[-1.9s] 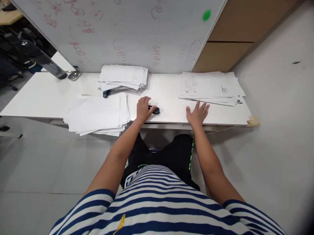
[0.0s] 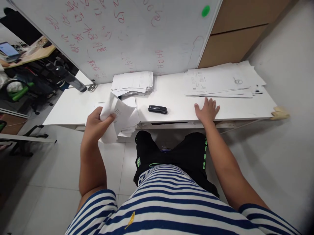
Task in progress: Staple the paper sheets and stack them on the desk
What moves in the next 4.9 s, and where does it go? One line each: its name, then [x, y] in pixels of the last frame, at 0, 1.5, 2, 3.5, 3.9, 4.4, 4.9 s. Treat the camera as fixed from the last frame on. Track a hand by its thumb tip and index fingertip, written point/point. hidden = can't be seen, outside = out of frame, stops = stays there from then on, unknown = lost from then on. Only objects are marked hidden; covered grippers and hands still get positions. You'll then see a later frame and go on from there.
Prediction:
printed paper sheets with text columns: [117, 116] [189, 98] [190, 98] [194, 99] [196, 103] [204, 126] [194, 124]
left hand: [114, 116]/[110, 113] [167, 104]/[166, 104] [169, 102]/[168, 102] [177, 103]/[177, 103] [171, 101]/[170, 101] [162, 111]/[160, 104] [161, 111]/[160, 107]
right hand: [196, 103]/[205, 97] [204, 107]/[205, 106] [201, 111]/[204, 108] [200, 113]/[199, 113] [208, 118]/[208, 117] [219, 138]/[221, 134] [208, 135]/[209, 132]

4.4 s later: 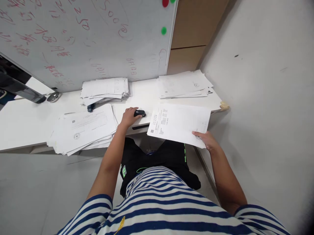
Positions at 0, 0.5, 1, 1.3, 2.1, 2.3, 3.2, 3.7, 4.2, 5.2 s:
black stapler: [138, 113] [138, 114] [138, 115] [139, 116] [136, 114] [136, 115] [140, 115] [140, 117] [141, 116] [142, 118]
printed paper sheets with text columns: [179, 124] [171, 123] [172, 124] [165, 125] [163, 127] [164, 128] [164, 127] [173, 129] [183, 129] hidden
left hand: [141, 116]/[139, 109] [140, 116]/[139, 112] [140, 116]/[139, 112] [141, 118]/[140, 111] [148, 105]/[147, 104] [149, 106]/[147, 105] [143, 100]/[143, 99] [141, 113]/[141, 113] [141, 112]/[140, 114] [142, 113]/[139, 116]
right hand: [191, 132]/[193, 129] [183, 132]/[183, 128] [184, 132]/[184, 129] [177, 132]/[177, 129] [179, 130]/[179, 130] [179, 130]/[179, 130] [176, 135]/[177, 134] [191, 137]/[191, 135] [204, 139]/[205, 138] unknown

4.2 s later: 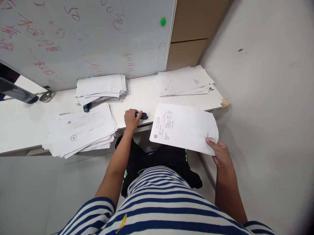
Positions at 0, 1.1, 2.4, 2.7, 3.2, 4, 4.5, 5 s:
blue smartwatch: [87, 107] [87, 107] [87, 107] [87, 107] [87, 107] [87, 107] [88, 106] [114, 100]
printed paper sheets with text columns: [184, 128] hidden [182, 82] stops
left hand: [140, 111]/[139, 113] [141, 112]/[138, 115] [139, 121]/[133, 114] [115, 134]/[111, 130] [111, 135]/[112, 134] [103, 124]/[103, 125] [87, 109]/[84, 109] unknown

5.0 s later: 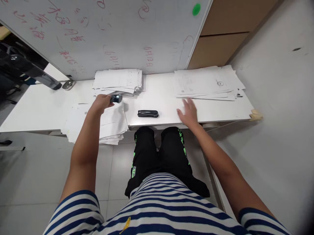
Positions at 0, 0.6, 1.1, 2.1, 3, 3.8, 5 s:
blue smartwatch: [128, 94] [162, 90] [159, 79] stops
printed invoice sheets with table: [101, 121] [101, 121] [101, 121] [101, 121] [101, 121] [101, 120] [107, 125]
right hand: [176, 109]/[180, 98] [161, 95]/[161, 87] [158, 84]/[160, 73] [159, 80]/[157, 77] [157, 80]/[160, 71] [152, 134]/[151, 126] [124, 130]/[127, 134]

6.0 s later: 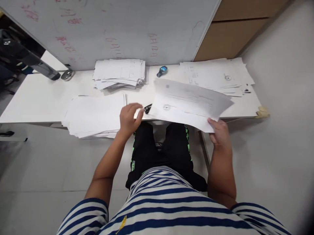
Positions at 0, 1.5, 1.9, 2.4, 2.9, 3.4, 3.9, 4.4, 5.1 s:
black stapler: [148, 108] [148, 108] [148, 108] [156, 106] [156, 106] [156, 106] [153, 108] stops
printed invoice sheets with table: [189, 105] [212, 105] [210, 108] [199, 112] [199, 111] [199, 111] [193, 112] [191, 112] [190, 112]
left hand: [145, 109]/[144, 107] [165, 75]/[163, 69] [165, 88]/[162, 82] [157, 109]/[156, 105] [157, 109]/[155, 104] [157, 110]/[156, 104] [161, 104]/[162, 92] [164, 72]/[163, 64] [166, 71]/[165, 63]
right hand: [204, 117]/[205, 115] [222, 126]/[222, 125] [221, 127]/[221, 126] [215, 123]/[213, 121] [214, 122]/[213, 121] [214, 122]/[213, 121] [209, 124]/[207, 121] [208, 124]/[206, 123] [207, 125]/[205, 123]

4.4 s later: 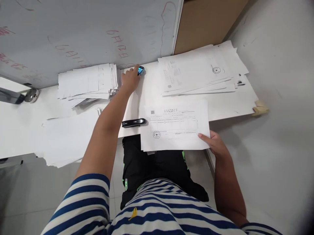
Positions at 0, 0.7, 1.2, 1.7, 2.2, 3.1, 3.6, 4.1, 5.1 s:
blue smartwatch: [140, 70] [140, 70] [138, 75] [136, 80] stops
printed invoice sheets with table: [175, 125] [174, 125] [173, 127] [172, 124] [175, 122] [177, 122] [202, 122] [202, 84] [195, 73]
left hand: [140, 76]/[138, 67] [143, 76]/[139, 65] [152, 68]/[147, 63] [144, 63]/[143, 63] [141, 107]/[138, 102] [140, 120]/[135, 111] [142, 122]/[135, 117] stops
right hand: [197, 133]/[196, 129] [197, 133]/[195, 130] [196, 133]/[195, 130] [195, 132]/[193, 129] [199, 133]/[198, 127] [204, 129]/[202, 126] [227, 140]/[228, 136] [227, 97]/[229, 94] [176, 98]/[183, 89]

